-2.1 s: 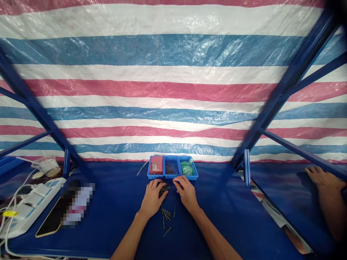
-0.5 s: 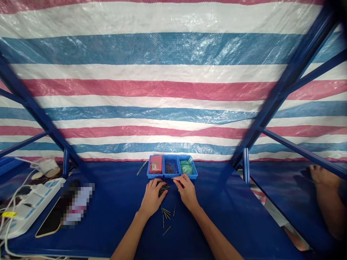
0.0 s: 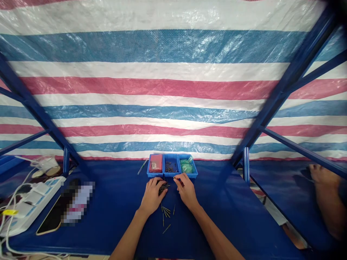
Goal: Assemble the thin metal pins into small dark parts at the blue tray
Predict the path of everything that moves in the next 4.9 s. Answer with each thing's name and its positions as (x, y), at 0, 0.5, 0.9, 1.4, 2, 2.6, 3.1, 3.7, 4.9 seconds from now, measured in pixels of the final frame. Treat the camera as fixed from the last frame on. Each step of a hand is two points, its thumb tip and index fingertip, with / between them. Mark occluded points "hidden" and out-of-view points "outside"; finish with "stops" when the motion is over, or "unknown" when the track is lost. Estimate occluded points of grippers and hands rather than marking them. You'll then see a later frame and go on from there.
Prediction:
right hand: (176, 178)/(173, 180) (177, 178)/(176, 182) (176, 178)/(172, 179) (176, 175)/(177, 183) (177, 175)/(176, 182) (179, 173)/(178, 179) (175, 174)/(173, 177) (171, 185)/(169, 184) (175, 180)/(171, 183)

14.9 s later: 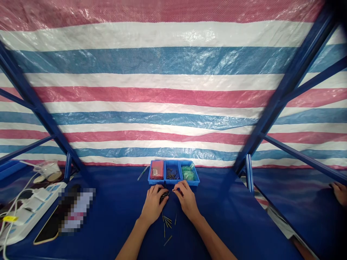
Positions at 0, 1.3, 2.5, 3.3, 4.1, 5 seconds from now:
right hand: (176, 188)/(174, 190) (174, 187)/(173, 189) (176, 187)/(175, 191) (176, 188)/(170, 185) (175, 188)/(170, 184) (177, 183)/(176, 188)

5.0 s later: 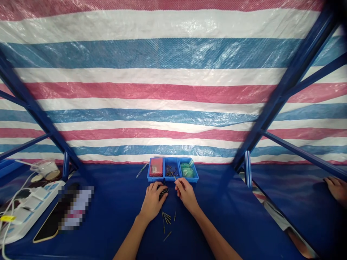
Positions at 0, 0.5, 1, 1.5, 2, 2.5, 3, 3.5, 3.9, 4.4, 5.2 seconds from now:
thin dark metal pin: hidden hidden hidden hidden hidden (169, 189) (170, 189) (172, 186) (175, 185) stops
right hand: (176, 180)/(176, 185) (176, 180)/(179, 189) (177, 180)/(177, 184) (178, 178)/(177, 182) (174, 183)/(173, 183) (171, 190)/(168, 188) (172, 188)/(171, 190) (176, 185)/(171, 182) (177, 183)/(174, 187) (176, 184)/(173, 185) (175, 184)/(171, 185)

